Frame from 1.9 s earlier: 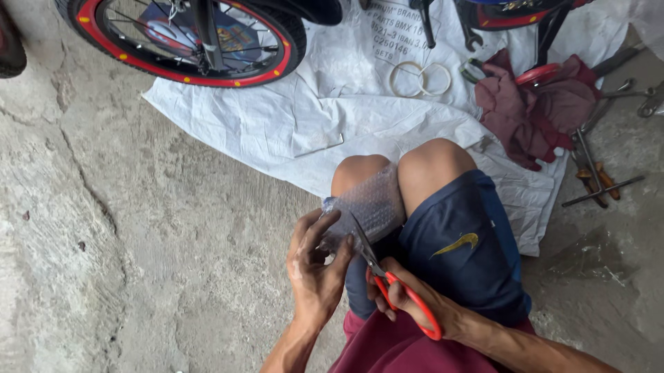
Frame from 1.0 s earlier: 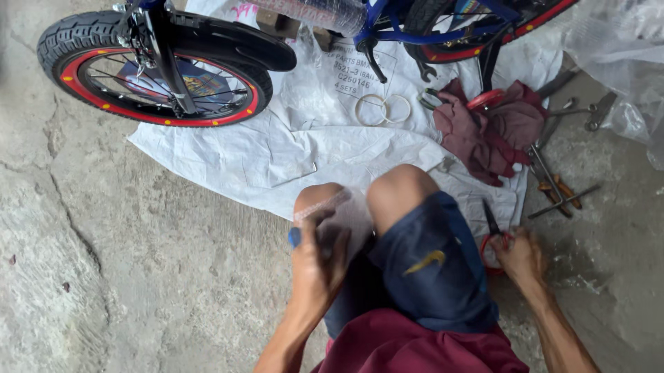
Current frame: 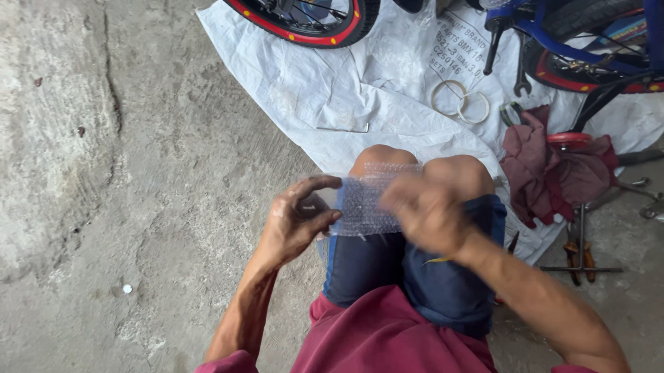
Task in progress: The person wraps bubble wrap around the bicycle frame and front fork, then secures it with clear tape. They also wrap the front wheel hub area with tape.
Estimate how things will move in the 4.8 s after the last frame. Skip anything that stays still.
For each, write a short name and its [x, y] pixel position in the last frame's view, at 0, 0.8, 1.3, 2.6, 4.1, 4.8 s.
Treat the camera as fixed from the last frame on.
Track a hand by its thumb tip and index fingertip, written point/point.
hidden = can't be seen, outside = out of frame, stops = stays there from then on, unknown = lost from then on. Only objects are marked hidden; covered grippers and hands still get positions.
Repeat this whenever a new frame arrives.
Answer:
long bubble wrap strip: [368, 202] [376, 202] [375, 213] [386, 198] [375, 203] [371, 209]
left hand: [340, 215]/[340, 184] [346, 223]/[344, 189] [349, 224]/[348, 187] [352, 247]/[351, 206] [340, 228]/[339, 185] [300, 208]/[310, 176]
right hand: [389, 207]/[392, 200] [372, 240]/[370, 233] [406, 199]/[392, 193] [365, 227]/[371, 226] [360, 242]/[370, 237] [408, 239]/[410, 213]

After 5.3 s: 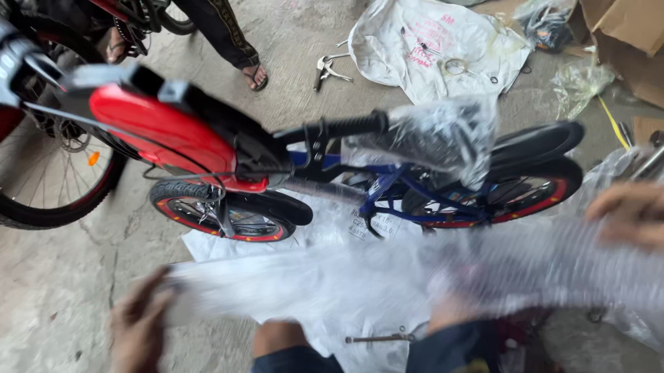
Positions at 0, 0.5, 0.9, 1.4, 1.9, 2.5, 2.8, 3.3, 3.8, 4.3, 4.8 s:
long bubble wrap strip: [394, 278] [372, 99] [324, 95] [321, 144] [332, 191] [349, 187] [331, 168] [315, 173] [314, 179] [304, 199] [303, 203]
left hand: [169, 295]/[163, 270] [320, 183]/[310, 167] [317, 149]/[306, 137] [327, 179]/[321, 170] [316, 225]/[317, 229] [319, 237]/[325, 242] [329, 229]/[327, 229] [280, 271]/[267, 283] [303, 188]/[295, 162] [283, 209]/[288, 208] [286, 208]/[289, 212]

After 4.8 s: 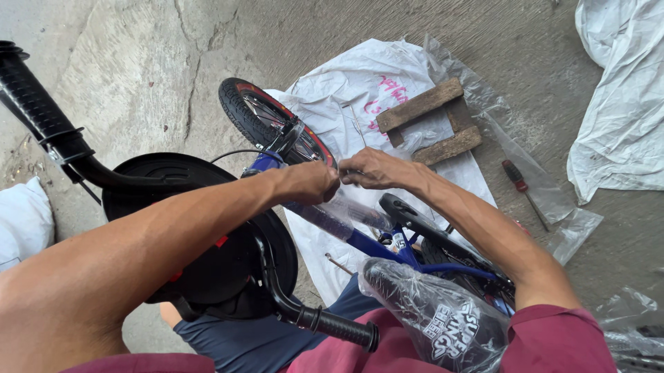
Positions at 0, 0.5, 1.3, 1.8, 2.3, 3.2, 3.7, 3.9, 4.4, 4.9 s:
long bubble wrap strip: [338, 202] [344, 213] [357, 210] [365, 207] [389, 198] [369, 236] [356, 257] [356, 256] [372, 314] [352, 231]
left hand: [324, 189]/[324, 194] [327, 220]/[324, 212] [324, 225]/[331, 220] [321, 225]/[351, 189] [326, 201]/[343, 177] [357, 220]/[362, 216] [353, 221]/[355, 212] [355, 213]/[356, 206] [360, 206]/[357, 200] [357, 226]/[357, 223]
right hand: [345, 181]/[339, 173] [343, 190]/[347, 184] [341, 189]/[346, 186] [373, 200]/[376, 198] [345, 256]/[346, 255] [358, 236]/[357, 223] [317, 273]/[328, 270] [353, 247]/[372, 251] [388, 372]/[386, 366] [351, 225]/[342, 212]

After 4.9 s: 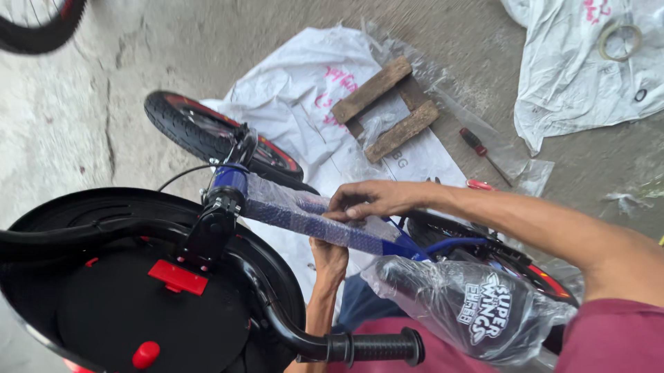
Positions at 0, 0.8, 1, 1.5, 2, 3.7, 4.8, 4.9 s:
long bubble wrap strip: [348, 228] [390, 233] [391, 239] [377, 243] [388, 215] [394, 264] [376, 235] [380, 226]
left hand: [349, 221]/[348, 218] [372, 242]/[362, 236] [371, 242]/[361, 239] [386, 254]/[359, 244] [383, 237]/[373, 223] [392, 229]/[393, 222] [379, 202]/[391, 206] [383, 206]/[388, 207]
right hand: [349, 220]/[333, 209] [412, 238]/[419, 224] [416, 268]/[421, 259] [422, 281]/[403, 276] [459, 296]/[454, 286] [403, 269]/[421, 255] [360, 235]/[364, 227] [358, 236]/[365, 226]

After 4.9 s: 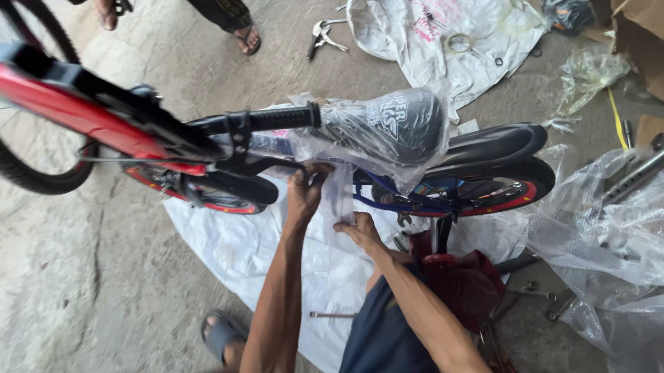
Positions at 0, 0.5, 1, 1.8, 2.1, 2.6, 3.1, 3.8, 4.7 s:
red-handled scissors: hidden hidden outside [400, 217] [377, 215] [364, 220] [430, 320] stops
long bubble wrap strip: [338, 199] [354, 201] [354, 176] [352, 179] [346, 171] [349, 173] [354, 158] [341, 147] [342, 155]
left hand: [327, 170]/[330, 168] [341, 180]/[335, 175] [300, 176]/[324, 159] [350, 188]/[324, 181] [351, 196]/[326, 185] [349, 207]/[333, 171] [340, 173]/[337, 168] [336, 149]/[320, 141] [321, 162]/[316, 143]
right hand: [325, 221]/[331, 215] [405, 268]/[406, 261] outside [387, 230]/[434, 198] [366, 225]/[416, 191] [367, 225]/[399, 214] [412, 238]/[403, 221] [358, 157]/[359, 150] [362, 249]/[360, 245]

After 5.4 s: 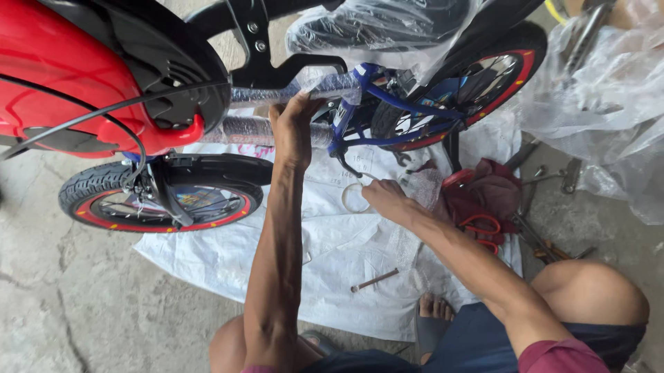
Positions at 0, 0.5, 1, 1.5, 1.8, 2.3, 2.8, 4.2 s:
long bubble wrap strip: [330, 88] [330, 83] [321, 78] [328, 81] [325, 83] [329, 80] [331, 81] [324, 89]
clear tape roll: [371, 184] [348, 161] [327, 115] [331, 111] [330, 120] [326, 114] [331, 105] [335, 110]
left hand: [305, 87]/[311, 87] [301, 83]/[298, 76] [301, 80]/[299, 84] [315, 74]/[317, 85] [313, 75]/[312, 80] [313, 73]/[311, 85] [315, 71]/[306, 74] [315, 82]/[304, 73]
right hand: [365, 194]/[359, 191] [342, 168]/[338, 165] [334, 100]/[330, 99] [332, 99]/[327, 108] [333, 113]/[325, 122] [314, 86]/[306, 90] [325, 75]/[318, 76] [343, 124]/[338, 98]

